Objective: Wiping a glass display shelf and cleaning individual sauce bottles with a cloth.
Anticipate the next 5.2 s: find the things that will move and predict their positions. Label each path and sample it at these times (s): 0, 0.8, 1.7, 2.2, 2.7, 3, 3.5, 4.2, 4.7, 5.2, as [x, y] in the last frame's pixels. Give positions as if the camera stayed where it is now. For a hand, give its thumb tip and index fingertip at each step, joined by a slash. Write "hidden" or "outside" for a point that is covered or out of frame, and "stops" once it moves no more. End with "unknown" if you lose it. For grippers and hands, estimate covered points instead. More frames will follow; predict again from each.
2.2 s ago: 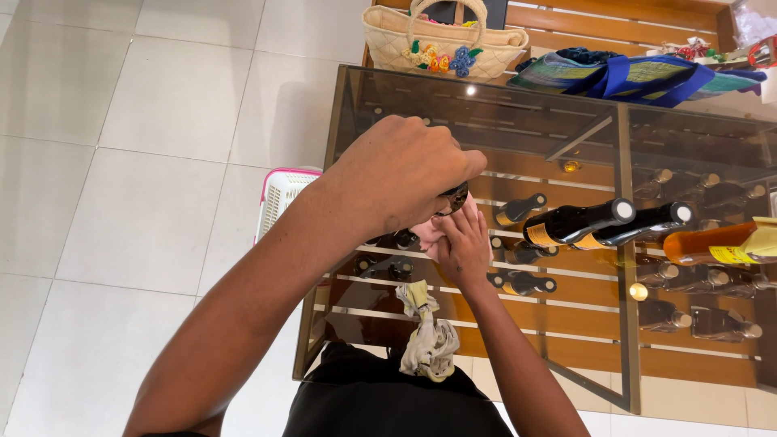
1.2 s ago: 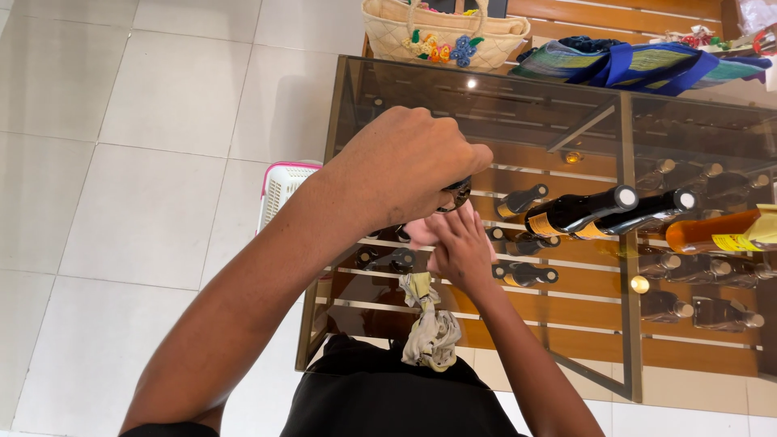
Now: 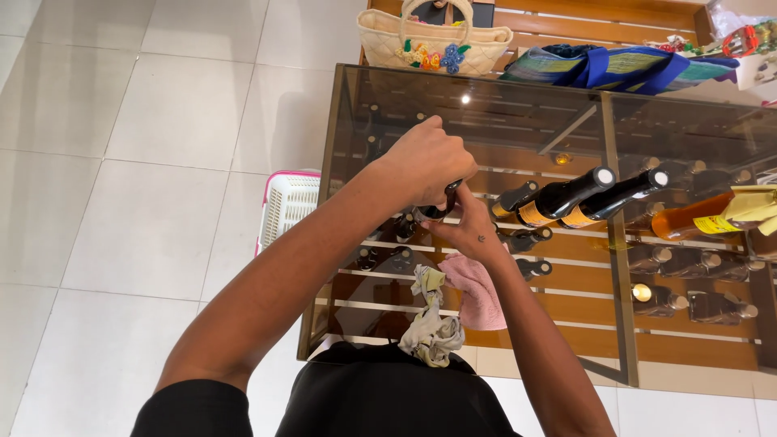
white and yellow patterned rag: [431, 323] [431, 323] [431, 323] [431, 323] [434, 321] [510, 199] [483, 242] [498, 286] [454, 297] [458, 267]
dark sauce bottle with pink and white label: [439, 203] [437, 194] [434, 196] [428, 197] [449, 180] [461, 179] [454, 219] [473, 255] [454, 286] [443, 334]
left hand: [433, 201]/[446, 184] [427, 193]/[443, 177] [428, 188]/[442, 177] [427, 195]/[439, 175] [446, 188]/[453, 156] [468, 192]/[473, 155] [480, 205]/[511, 154] [500, 178]/[516, 174] [461, 205]/[483, 221] [456, 244]/[479, 252]
right hand: [424, 224]/[440, 187] [424, 217]/[436, 179] [422, 217]/[435, 181] [430, 287]/[433, 245] [449, 329]/[444, 300] [536, 200]/[556, 170] [435, 278]/[488, 200] [451, 303]/[502, 243] [429, 309]/[425, 296] [449, 253]/[446, 247]

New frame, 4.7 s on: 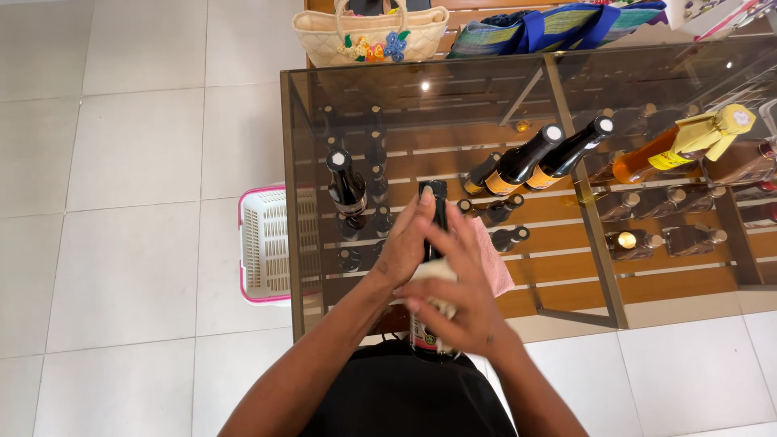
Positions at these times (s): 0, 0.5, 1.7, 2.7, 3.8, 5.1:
white and yellow patterned rag: [433, 284] [431, 254] [410, 294] [407, 318] [392, 353] [387, 329]
dark sauce bottle with pink and white label: [432, 273] [432, 322] [414, 334] [405, 315] [395, 300] [387, 310]
left hand: [422, 194]/[447, 205] [428, 232]/[452, 236] [413, 246]/[422, 247] [392, 240]/[425, 250] [388, 243]/[407, 243] [379, 249]/[417, 249]
right hand: [410, 301]/[404, 289] [420, 243]/[415, 237] [412, 313]/[400, 293] [409, 341]/[402, 328] [405, 388]/[388, 383] [387, 356]/[374, 339]

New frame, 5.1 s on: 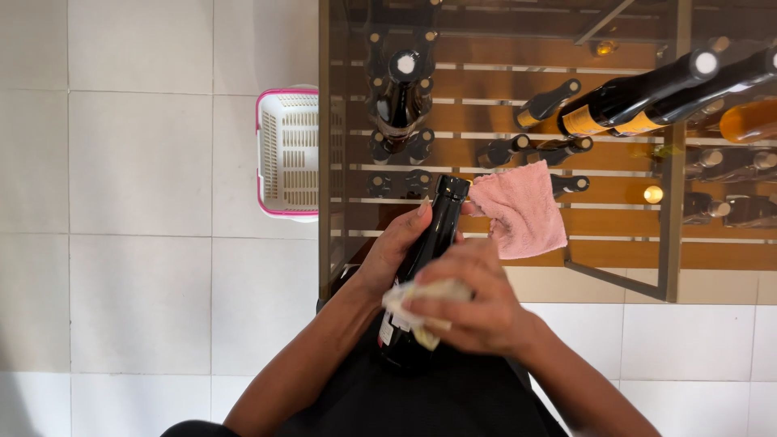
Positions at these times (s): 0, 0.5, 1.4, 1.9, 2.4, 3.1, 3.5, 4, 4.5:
white and yellow patterned rag: [425, 306] [507, 175] [624, 303] [535, 247] [527, 131] [493, 138] [488, 138] [487, 144] [490, 152]
dark sauce bottle with pink and white label: [421, 277] [427, 287] [530, 260] [529, 195] [495, 112] [461, 115] [455, 125] [458, 127] [462, 134]
left hand: [422, 206]/[466, 211] [433, 212]/[465, 235] [555, 293]/[545, 244] [572, 211]/[549, 165] [553, 81]/[542, 7] [491, 102]/[486, 52] [477, 113]/[472, 67] [476, 123]/[468, 83] [480, 137]/[470, 95]
right hand: [416, 329]/[407, 313] [508, 143]/[508, 133] [620, 280]/[635, 250] [502, 242]/[526, 183] [488, 146]/[493, 97] [471, 143]/[457, 103] [466, 149]/[452, 117] [463, 155]/[454, 128] [463, 161]/[452, 125]

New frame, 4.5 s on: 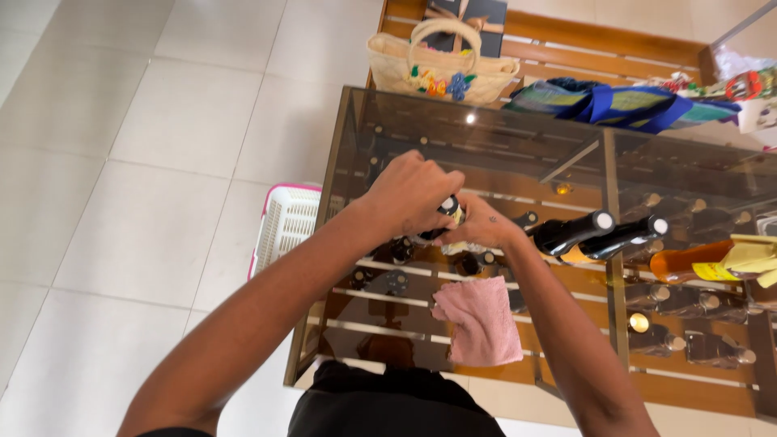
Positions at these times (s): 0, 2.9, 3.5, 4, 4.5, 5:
white and yellow patterned rag: [461, 239] outside [606, 398] [589, 363] [611, 339] [587, 348]
dark sauce bottle with pink and white label: [438, 222] [439, 195] stops
right hand: [439, 244]/[432, 215] outside [621, 379]/[604, 353] [592, 355]/[581, 334] [627, 329]/[605, 306] [609, 331]/[577, 323]

